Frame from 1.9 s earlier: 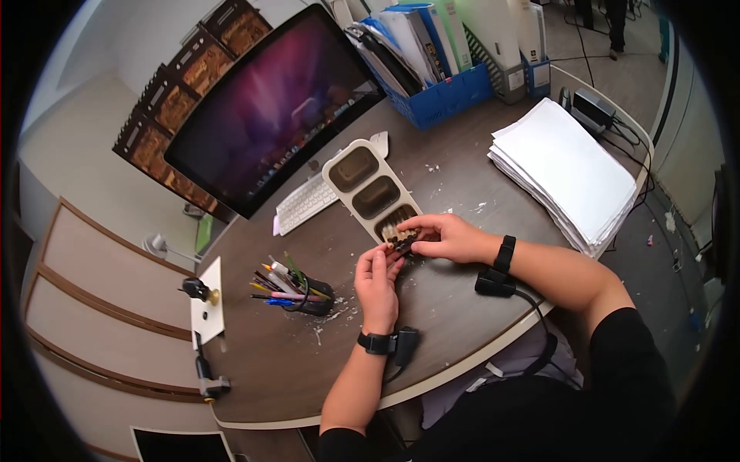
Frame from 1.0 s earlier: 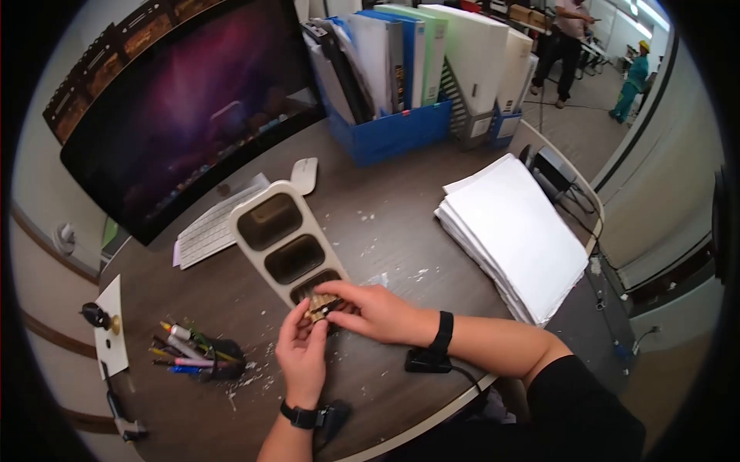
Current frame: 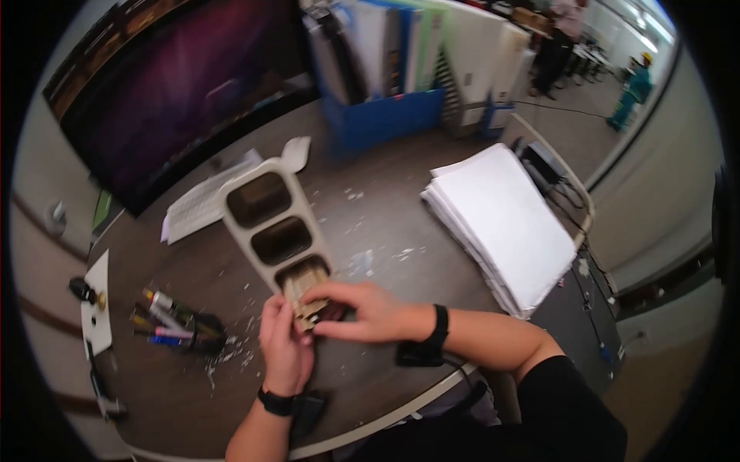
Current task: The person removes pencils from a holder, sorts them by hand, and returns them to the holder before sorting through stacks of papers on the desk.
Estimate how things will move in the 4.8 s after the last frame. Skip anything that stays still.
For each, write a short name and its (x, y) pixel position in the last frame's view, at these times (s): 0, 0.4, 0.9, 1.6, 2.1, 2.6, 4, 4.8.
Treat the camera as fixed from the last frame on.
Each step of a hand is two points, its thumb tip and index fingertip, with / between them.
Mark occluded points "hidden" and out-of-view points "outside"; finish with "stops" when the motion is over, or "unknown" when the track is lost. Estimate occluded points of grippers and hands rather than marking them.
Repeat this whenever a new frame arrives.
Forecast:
bundle of wooden colored pencils: (306, 296) (304, 283) (304, 288) (306, 284) (307, 309) (326, 316) (306, 319) (281, 329)
left hand: (283, 301)/(287, 297) (295, 308)/(290, 304) (299, 309)/(281, 284) (296, 299)/(287, 276) (287, 328)/(293, 325) (313, 317)/(331, 310) (330, 328)/(337, 311) (315, 325)/(298, 305)
right hand: (321, 329)/(308, 299) (322, 314)/(305, 265) (319, 313)/(297, 277) (310, 297)/(296, 272) (324, 347)/(304, 326) (327, 358)/(311, 343) (344, 379)/(335, 368) (348, 360)/(372, 339)

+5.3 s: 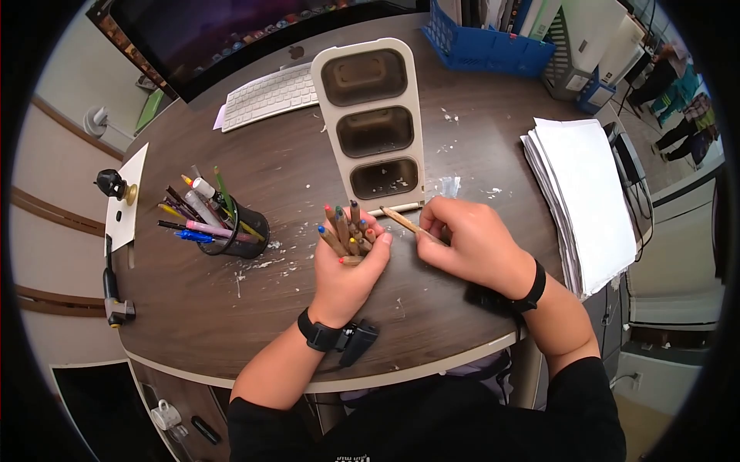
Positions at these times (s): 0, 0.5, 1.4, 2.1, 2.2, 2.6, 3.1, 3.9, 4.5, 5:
bundle of wooden colored pencils: (350, 234) (370, 240) (396, 256) (399, 255) (395, 258) (391, 259) (388, 258) (379, 244) (385, 248) (387, 253)
left hand: (387, 240)/(369, 217) (394, 246)/(376, 217) (424, 272)/(396, 194) (429, 273)/(414, 241) (428, 271)/(412, 236) (415, 272)/(409, 237) (417, 264)/(409, 234) (406, 251)/(394, 227) (413, 258)/(399, 233) (411, 266)/(402, 237)
right hand: (426, 237)/(433, 226) (409, 242)/(409, 228) (394, 291)/(386, 226) (393, 287)/(391, 219) (395, 283)/(390, 218) (399, 270)/(393, 241) (404, 256)/(404, 235) (423, 222)/(425, 209) (403, 257)/(390, 223) (407, 264)/(392, 237)

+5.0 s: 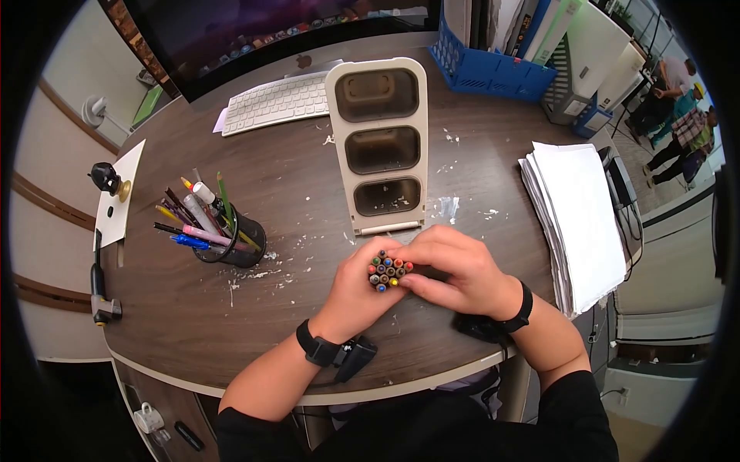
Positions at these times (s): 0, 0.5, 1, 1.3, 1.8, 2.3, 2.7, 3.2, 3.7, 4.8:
beige three-compartment pencil holder: (380, 144) (380, 144) (380, 144) (380, 144) (380, 144) (393, 164) (397, 165) (395, 164) (391, 163) (400, 170)
bundle of wooden colored pencils: (387, 270) (383, 266) (383, 265) (384, 263) (315, 210) (339, 221) (343, 221) (343, 220) (345, 217) (339, 221)
wooden pencil with red tip: hidden (433, 245) (426, 231) (421, 222) (470, 197) (485, 198) (481, 217) (479, 219) (500, 207) (421, 181)
left hand: (410, 283)/(402, 254) (413, 271)/(404, 254) (412, 271)/(402, 255) (415, 272)/(401, 256) (344, 207)/(331, 196) (375, 225)/(352, 196) (378, 228)/(358, 196) (378, 229)/(362, 197) (376, 228)/(359, 196) (374, 228)/(355, 198)
right hand: (408, 281)/(395, 255) (438, 246)/(433, 213) (429, 238)/(429, 200) (424, 245)/(411, 217) (450, 187)/(449, 159) (459, 185)/(454, 163) (452, 199)/(460, 187) (449, 202)/(459, 194) (471, 187)/(480, 181) (437, 220)/(450, 198)

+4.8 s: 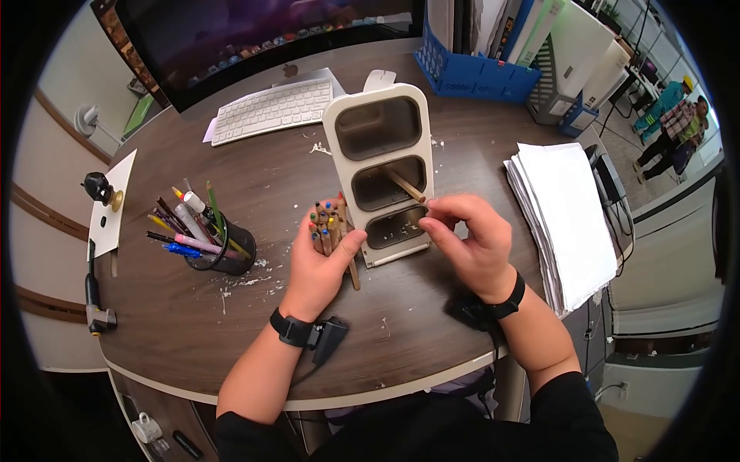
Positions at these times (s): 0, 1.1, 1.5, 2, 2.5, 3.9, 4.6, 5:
bundle of wooden colored pencils: (326, 228) (340, 262) (339, 254) (360, 277) (377, 286) (374, 270) (357, 267) (374, 271)
wooden colored pencil: hidden (406, 190) (394, 184) (373, 187) stops
wooden pencil with orange-red tip: hidden hidden hidden hidden (383, 220) (389, 185) stops
left hand: (360, 233)/(342, 204) (371, 261)/(358, 245) (366, 251)/(355, 227) (394, 282)/(379, 262) (404, 288)/(392, 269) (399, 281)/(392, 250) (388, 268)/(375, 234) (399, 277)/(389, 224)
right hand: (421, 224)/(433, 201) (434, 221)/(439, 198) (415, 222)/(417, 197) (396, 284)/(397, 258) (403, 273)/(383, 254) (393, 277)/(389, 249) (429, 249)/(441, 236) (427, 262)/(441, 257)

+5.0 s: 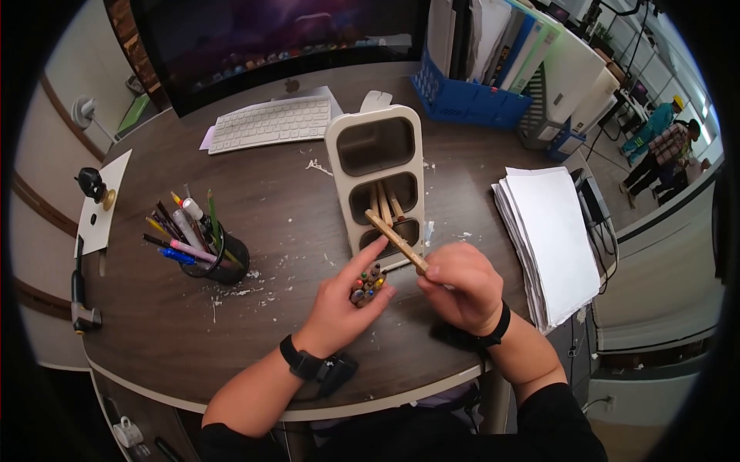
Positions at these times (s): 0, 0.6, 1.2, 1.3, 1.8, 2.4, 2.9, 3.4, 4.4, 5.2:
bundle of wooden colored pencils: (367, 286) (347, 279) (360, 302) (361, 303) (334, 276) (371, 283) (332, 285) (309, 279) (337, 282) (336, 285)
wooden colored pencil: (397, 240) (424, 236) hidden hidden hidden hidden hidden hidden hidden hidden
wooden pencil with blue tip: hidden hidden (395, 252) (411, 251) (430, 256) (395, 235) hidden hidden hidden hidden
left hand: (390, 292)/(382, 241) (374, 280)/(363, 247) (393, 303)/(389, 288) (392, 302)/(388, 287) (366, 271)/(360, 251) (391, 289)/(374, 232) (364, 278)/(359, 270) (339, 263)/(329, 260) (374, 282)/(367, 254) (366, 278)/(362, 262)
right hand: (420, 278)/(435, 273) (433, 268)/(450, 263) (397, 295)/(377, 275) (401, 286)/(394, 260) (418, 269)/(414, 253) (391, 248)/(391, 221) (378, 305)/(387, 289) (390, 284)/(390, 266) (378, 315)/(386, 287) (405, 283)/(403, 273)

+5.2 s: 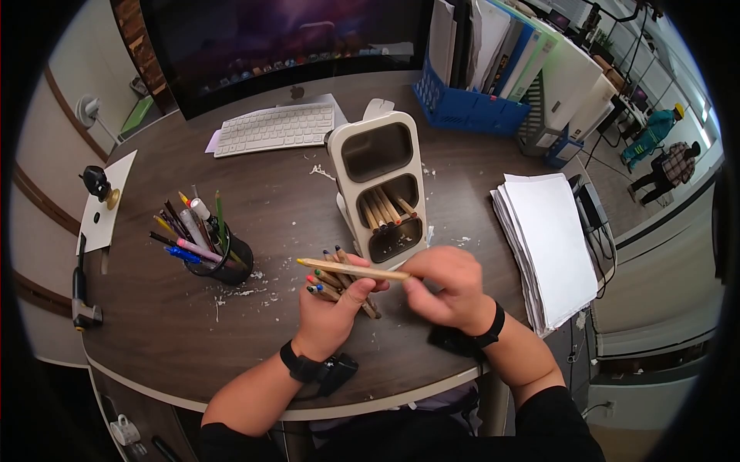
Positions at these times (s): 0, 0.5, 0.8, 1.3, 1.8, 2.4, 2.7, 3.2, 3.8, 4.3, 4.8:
bundle of wooden colored pencils: (339, 285) (361, 299) (379, 296) (373, 290) (363, 291) (368, 291) (369, 292) (339, 299) (344, 290) (335, 301) (339, 296)
wooden pencil with yellow tip: (354, 270) (425, 221) (408, 212) hidden hidden hidden hidden hidden hidden hidden hidden
wooden pencil with brown tip: hidden hidden hidden (390, 278) (406, 265) (412, 218) (412, 217) hidden hidden hidden hidden
wooden pencil with green tip: hidden hidden hidden hidden hidden hidden hidden (358, 283) (407, 225) hidden hidden
wooden colored pencil: hidden hidden hidden hidden hidden hidden hidden hidden hidden (347, 294) (407, 253)
left hand: (368, 279)/(364, 264) (387, 293)/(386, 281) (398, 299)/(396, 290) (393, 295)/(392, 280) (387, 291)/(389, 276) (389, 289)/(392, 280) (390, 290)/(393, 281) (375, 287)/(383, 273) (377, 280)/(384, 262) (367, 293)/(378, 257) (372, 282)/(382, 260)
right hand: (405, 283)/(404, 274) (462, 244)/(467, 226) (429, 234)/(432, 215) (398, 289)/(399, 268) (393, 285)/(390, 263) (429, 241)/(433, 220) (429, 241)/(440, 219) (382, 311)/(386, 289) (426, 249)/(433, 225) (382, 315)/(383, 295) (455, 266)/(467, 259)

